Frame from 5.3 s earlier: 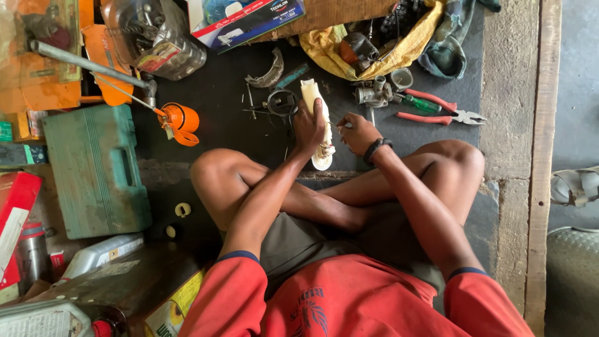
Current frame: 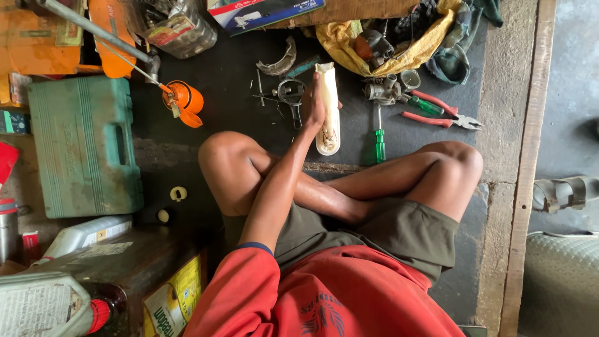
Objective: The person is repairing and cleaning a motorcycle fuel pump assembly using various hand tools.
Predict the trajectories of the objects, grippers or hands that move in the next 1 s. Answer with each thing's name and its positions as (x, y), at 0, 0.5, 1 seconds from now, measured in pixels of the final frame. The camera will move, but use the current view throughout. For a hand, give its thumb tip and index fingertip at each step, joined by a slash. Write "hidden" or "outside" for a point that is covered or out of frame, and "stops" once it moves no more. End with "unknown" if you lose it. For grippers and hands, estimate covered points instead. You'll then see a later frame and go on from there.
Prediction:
green-handled screwdriver: (380, 137) (380, 137) (358, 134)
left hand: (314, 76)/(332, 85) (314, 79)/(330, 82) (321, 64)/(326, 70)

